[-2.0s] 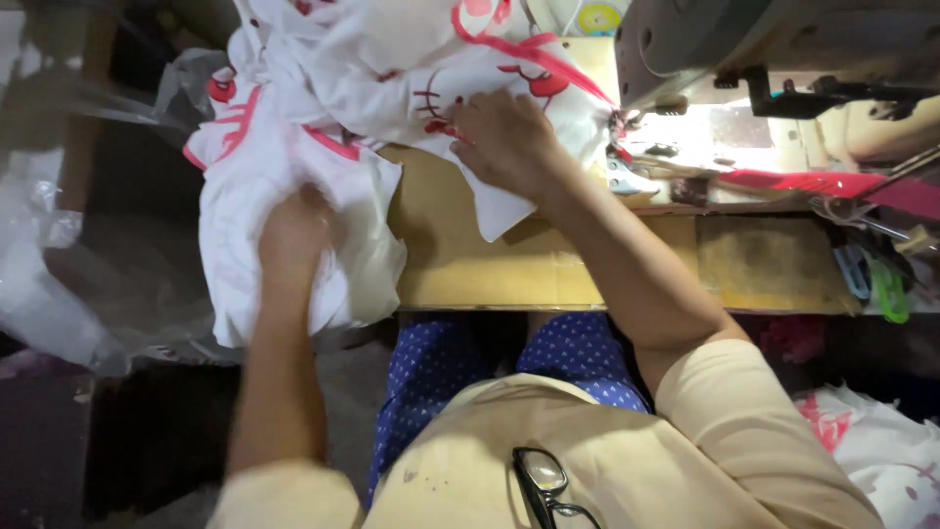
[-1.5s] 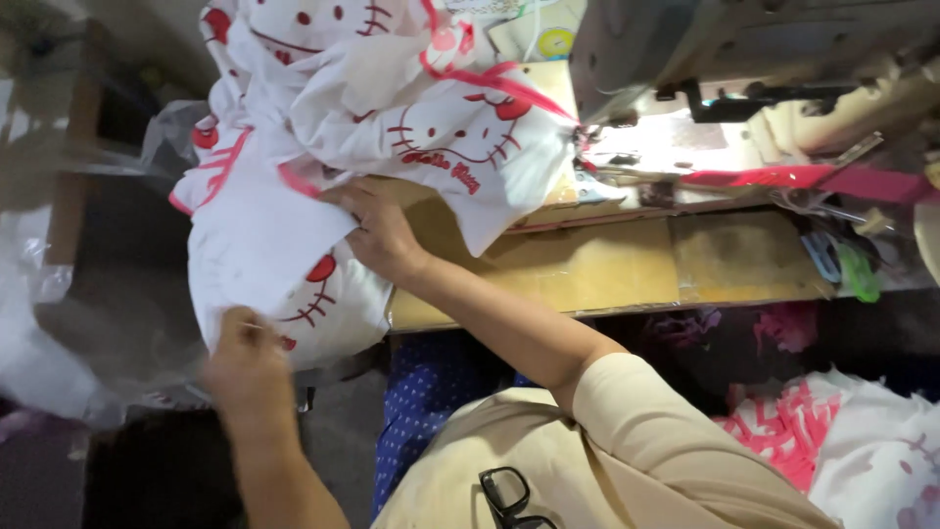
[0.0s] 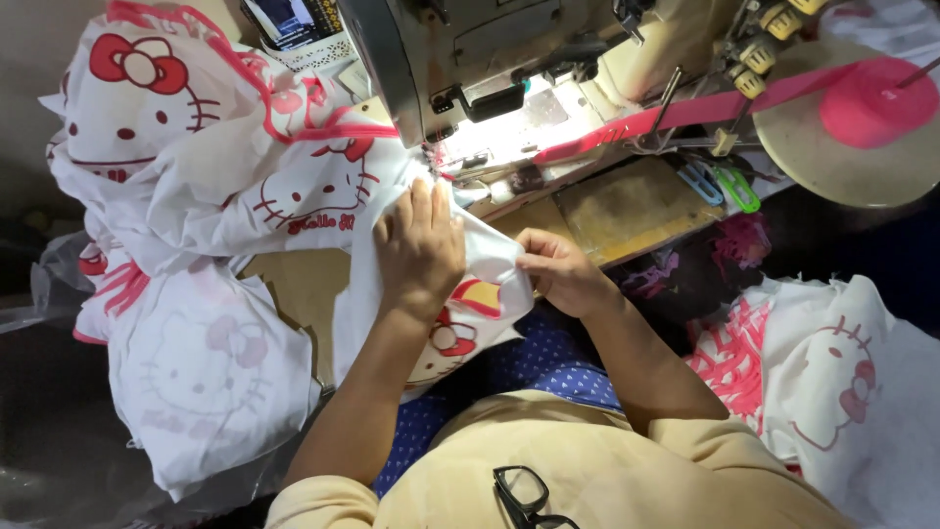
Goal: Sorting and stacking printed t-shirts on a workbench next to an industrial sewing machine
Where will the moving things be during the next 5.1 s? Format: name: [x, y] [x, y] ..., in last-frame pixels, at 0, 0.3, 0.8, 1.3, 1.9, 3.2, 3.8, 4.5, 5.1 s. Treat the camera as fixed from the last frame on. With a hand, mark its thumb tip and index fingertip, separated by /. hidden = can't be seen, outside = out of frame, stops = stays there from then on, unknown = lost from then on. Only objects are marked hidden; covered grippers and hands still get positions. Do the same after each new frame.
white Hello Kitty shirt with pink trim: [433, 294] [445, 286] [409, 274] [400, 250] [370, 216] [331, 182] stops
white Hello Kitty shirt with pink trim: [206, 367] [206, 367] [206, 367] [206, 367] [206, 367] [163, 388] [106, 422] [429, 320] [449, 297]
left hand: [453, 217]/[438, 188] [433, 230]/[425, 212] [360, 223]/[347, 193] [395, 271]/[346, 215] [336, 221]/[329, 208] [253, 394]/[246, 396] [65, 416]/[13, 437] [433, 235]/[425, 228] [434, 214]/[416, 177]
right hand: [515, 260]/[516, 261] [510, 262]/[513, 259] [509, 296]/[508, 300] [482, 260]/[473, 232] [462, 214]/[448, 202] [287, 332]/[270, 315] [283, 349]/[269, 319] [494, 273]/[488, 277] [505, 241]/[508, 244]

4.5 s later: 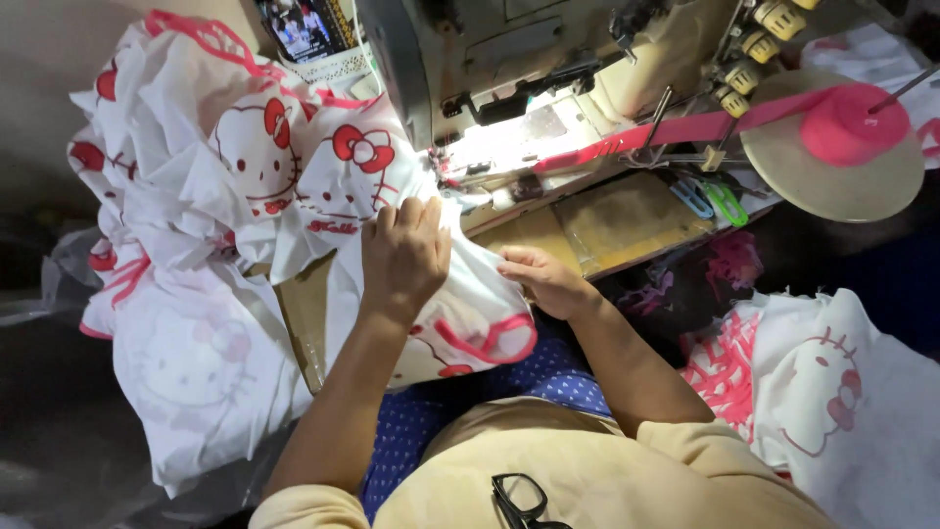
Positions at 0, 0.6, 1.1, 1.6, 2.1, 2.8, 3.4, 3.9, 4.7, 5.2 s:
white Hello Kitty shirt with pink trim: [433, 301] [452, 282] [454, 277] [429, 267] [412, 242] [386, 208] [338, 189] stops
white Hello Kitty shirt with pink trim: [198, 367] [198, 367] [198, 367] [198, 367] [198, 367] [198, 367] [198, 367] [196, 360] [129, 369] [379, 293]
left hand: [440, 224]/[431, 218] [441, 206]/[425, 170] [438, 205]/[429, 177] [378, 249]/[358, 222] [369, 199]/[357, 171] [370, 248]/[395, 198] [360, 310]/[354, 286] [242, 394]/[233, 384] [173, 299]/[153, 294] [456, 240]/[461, 208]
right hand: [495, 265]/[490, 268] [506, 236]/[509, 238] [510, 231]/[518, 237] [522, 291]/[529, 299] [484, 254]/[482, 256] [477, 224]/[464, 206] [471, 253]/[451, 227] [343, 319]/[333, 309] [342, 314]/[337, 301] [463, 238]/[457, 190]

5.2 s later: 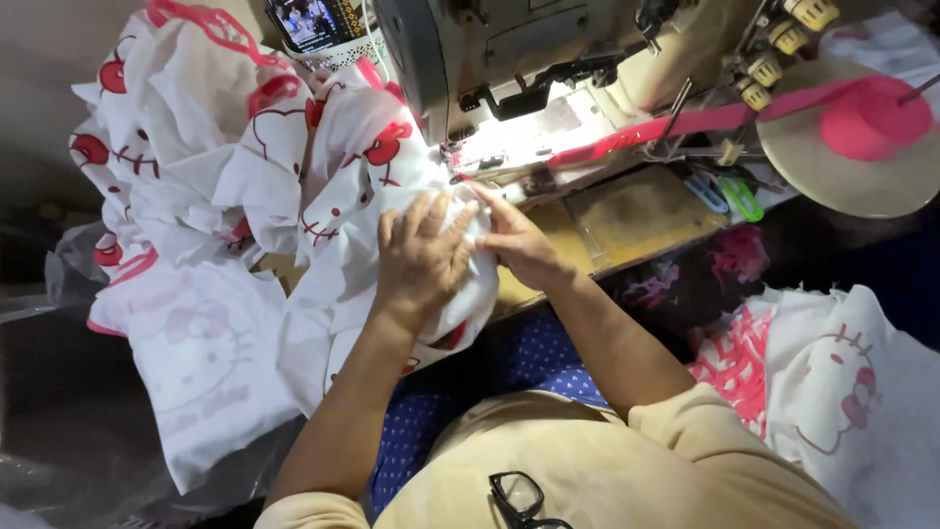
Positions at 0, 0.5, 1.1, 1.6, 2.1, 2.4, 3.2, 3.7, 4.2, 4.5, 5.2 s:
white Hello Kitty shirt with pink trim: [389, 294] [390, 293] [420, 277] [440, 263] [440, 265] [447, 267] [426, 253] [400, 223] [368, 184] [347, 199] [347, 199]
left hand: [468, 240]/[473, 207] [459, 220]/[439, 180] [447, 228]/[441, 216] [403, 280]/[385, 251] [403, 280]/[386, 250] [417, 275]/[399, 250] [444, 334]/[446, 274] [394, 249]/[415, 212] [366, 226]/[357, 190] [291, 325]/[269, 316] [241, 428]/[228, 424]
right hand: [474, 238]/[467, 188] [488, 272]/[481, 265] [503, 233]/[500, 233] [502, 257]/[489, 257] [499, 265]/[497, 265] [534, 278]/[530, 281] [515, 281]/[503, 246] [488, 217]/[470, 204] [467, 224]/[451, 199] [412, 300]/[389, 290] [233, 308]/[206, 289]

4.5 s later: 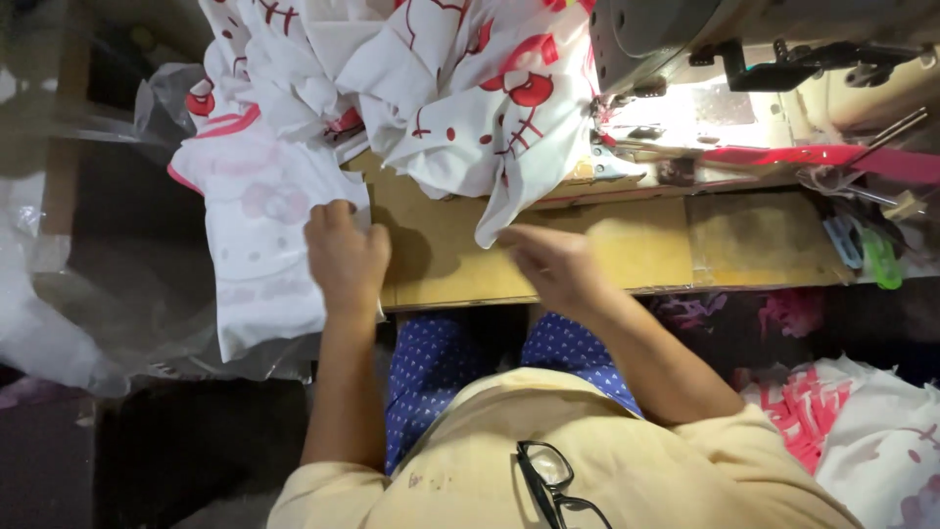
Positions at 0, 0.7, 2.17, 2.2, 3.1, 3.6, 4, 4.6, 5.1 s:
white Hello Kitty shirt with pink trim: [272, 235] [277, 245] [561, 239] [560, 240] [541, 205] [553, 197] [537, 182] [516, 118] [494, 138]
left hand: [370, 234]/[353, 219] [301, 320]/[291, 312] [527, 249]/[544, 213] [512, 249]/[523, 223] [504, 94]/[485, 67] [529, 277]/[566, 228] [504, 237]/[557, 210] [479, 142]/[479, 76] [371, 314]/[366, 319]
right hand: [515, 251]/[498, 233] [327, 199]/[307, 170] [639, 249]/[642, 254] [637, 255]/[642, 258] [614, 249]/[620, 260] [624, 263]/[630, 211] [615, 230]/[620, 197] [605, 188]/[596, 155] [464, 280]/[445, 259]

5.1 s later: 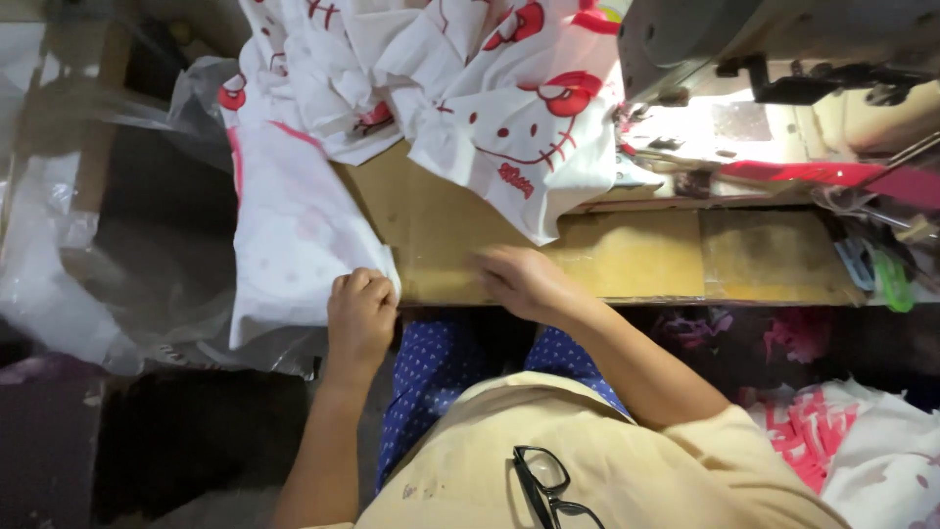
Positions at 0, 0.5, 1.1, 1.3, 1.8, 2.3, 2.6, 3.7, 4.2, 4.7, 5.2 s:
white Hello Kitty shirt with pink trim: [301, 235] [318, 245] [329, 210] [314, 223] [320, 210] [322, 212] [333, 207] [570, 253] [575, 251] [568, 246] [589, 242]
left hand: [387, 304]/[382, 308] [279, 279]/[243, 230] [233, 204]/[216, 180] [312, 232]/[312, 205] [396, 279]/[381, 254] [363, 293]/[364, 296] [302, 264]/[304, 264] [627, 176]/[631, 141] [518, 241]/[526, 206] [537, 211]/[529, 164] [553, 224]/[540, 195]
right hand: [483, 274]/[464, 253] [355, 202]/[329, 175] [359, 152]/[339, 131] [371, 168]/[368, 167] [416, 211]/[406, 203] [419, 208]/[411, 191] [417, 205]/[409, 189] [643, 252]/[643, 247] [649, 269]/[618, 258] [648, 226]/[645, 221] [649, 280]/[647, 284]

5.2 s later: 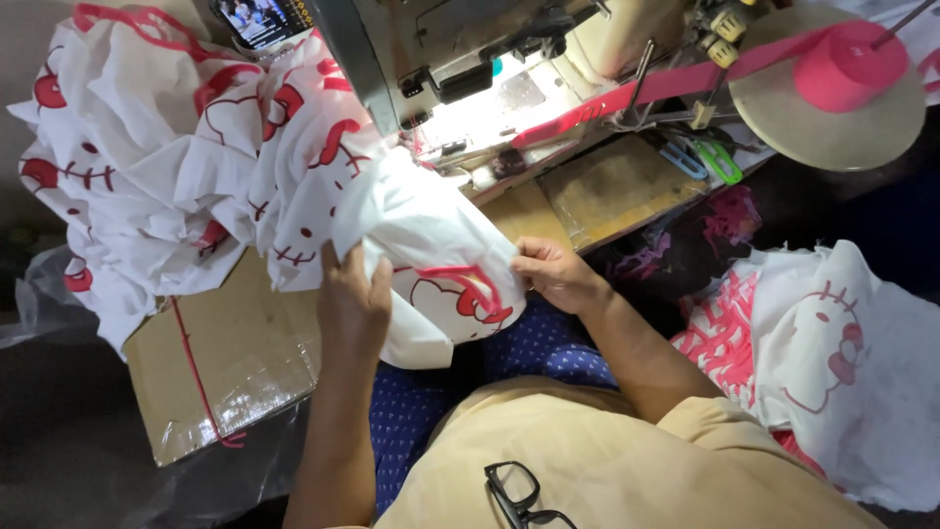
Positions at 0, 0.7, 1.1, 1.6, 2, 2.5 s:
white Hello Kitty shirt with pink trim: [426, 262] [398, 241] [388, 239] [356, 200] [351, 186] [286, 220]
heap of white printed shirts: [139, 165] [139, 165] [139, 165] [139, 165] [139, 165] [169, 186]
left hand: [385, 262]/[369, 241] [321, 179]/[307, 166] [406, 312]/[421, 257] [335, 190]/[361, 175] [312, 174]/[293, 123] [197, 222]/[138, 189]
right hand: [511, 262]/[511, 266] [466, 246]/[459, 236] [487, 262]/[472, 241] [452, 189]/[434, 185] [444, 213]/[431, 178] [329, 246]/[319, 229]

